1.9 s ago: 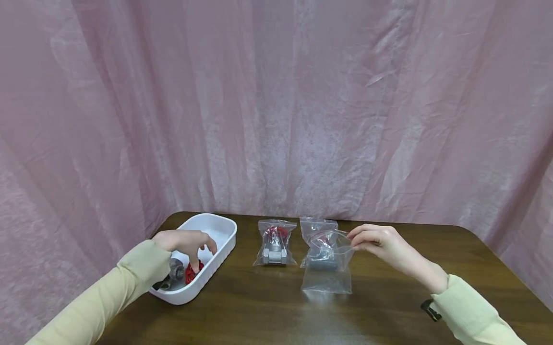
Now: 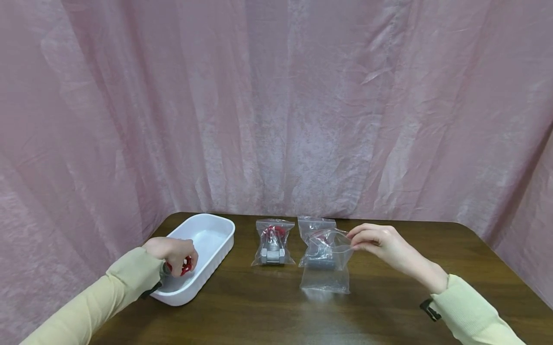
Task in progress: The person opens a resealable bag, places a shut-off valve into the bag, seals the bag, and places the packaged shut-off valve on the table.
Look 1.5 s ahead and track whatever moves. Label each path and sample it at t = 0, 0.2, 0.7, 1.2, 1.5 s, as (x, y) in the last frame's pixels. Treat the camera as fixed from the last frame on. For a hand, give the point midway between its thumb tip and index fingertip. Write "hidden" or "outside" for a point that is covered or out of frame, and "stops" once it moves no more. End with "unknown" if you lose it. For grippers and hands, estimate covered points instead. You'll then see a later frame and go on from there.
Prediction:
metal shut-off valve with red handwheel: (175, 269) (174, 269) (170, 262) (175, 240) (184, 224)
left hand: (179, 273) (176, 276) (172, 262) (182, 232) (187, 217)

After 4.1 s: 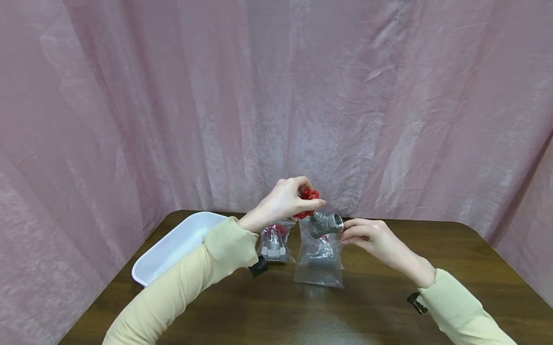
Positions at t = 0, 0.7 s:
metal shut-off valve with red handwheel: (318, 215) (315, 233)
left hand: (314, 201) (317, 219)

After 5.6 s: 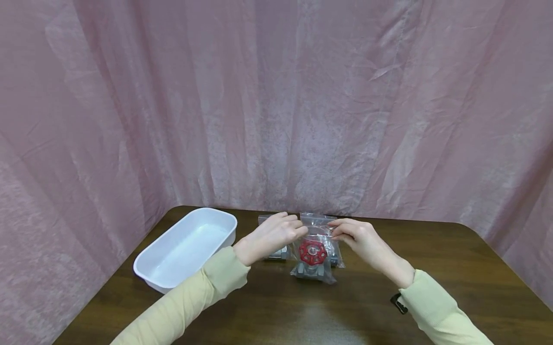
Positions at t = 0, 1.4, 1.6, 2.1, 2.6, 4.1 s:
left hand: (296, 231) (307, 236) (308, 233) (300, 233) stops
right hand: (330, 237) (335, 237) (335, 237) (334, 235) (336, 235) (311, 230)

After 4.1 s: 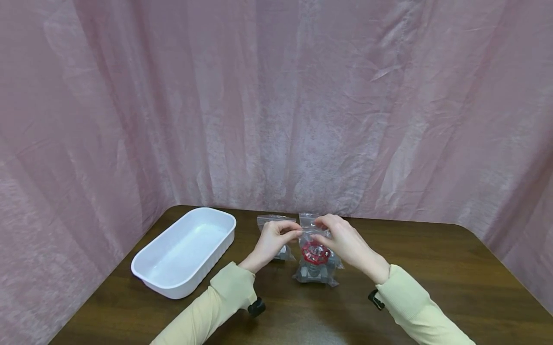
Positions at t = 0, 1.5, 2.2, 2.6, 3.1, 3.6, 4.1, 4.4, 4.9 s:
right hand: (310, 230) (306, 234) (312, 235) (312, 235) (313, 235) (313, 235) (320, 235) stops

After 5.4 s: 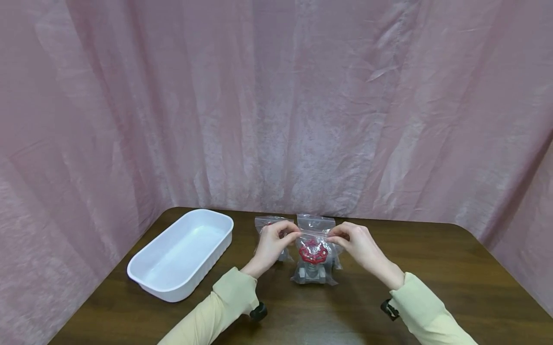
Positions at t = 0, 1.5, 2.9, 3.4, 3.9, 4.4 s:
metal shut-off valve with red handwheel: (312, 263) (312, 263) (314, 264) (314, 265) (316, 264) (342, 265)
clear resealable plastic bag: (314, 258) (314, 258) (316, 261) (318, 262) (318, 259) (346, 260)
left hand: (298, 232) (297, 232) (299, 242) (302, 243) (305, 251) (333, 255)
right hand: (325, 237) (334, 239) (333, 239) (324, 254) (324, 252) (351, 252)

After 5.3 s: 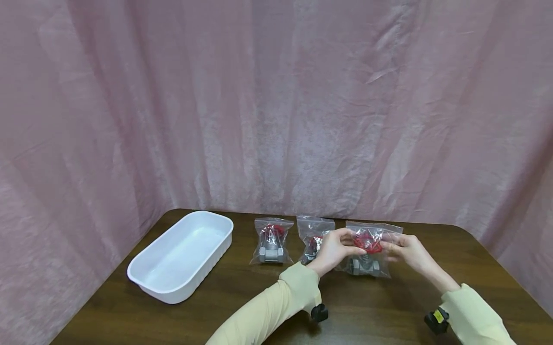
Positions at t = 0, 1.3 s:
left hand: (360, 245) (357, 234)
right hand: (377, 240) (369, 233)

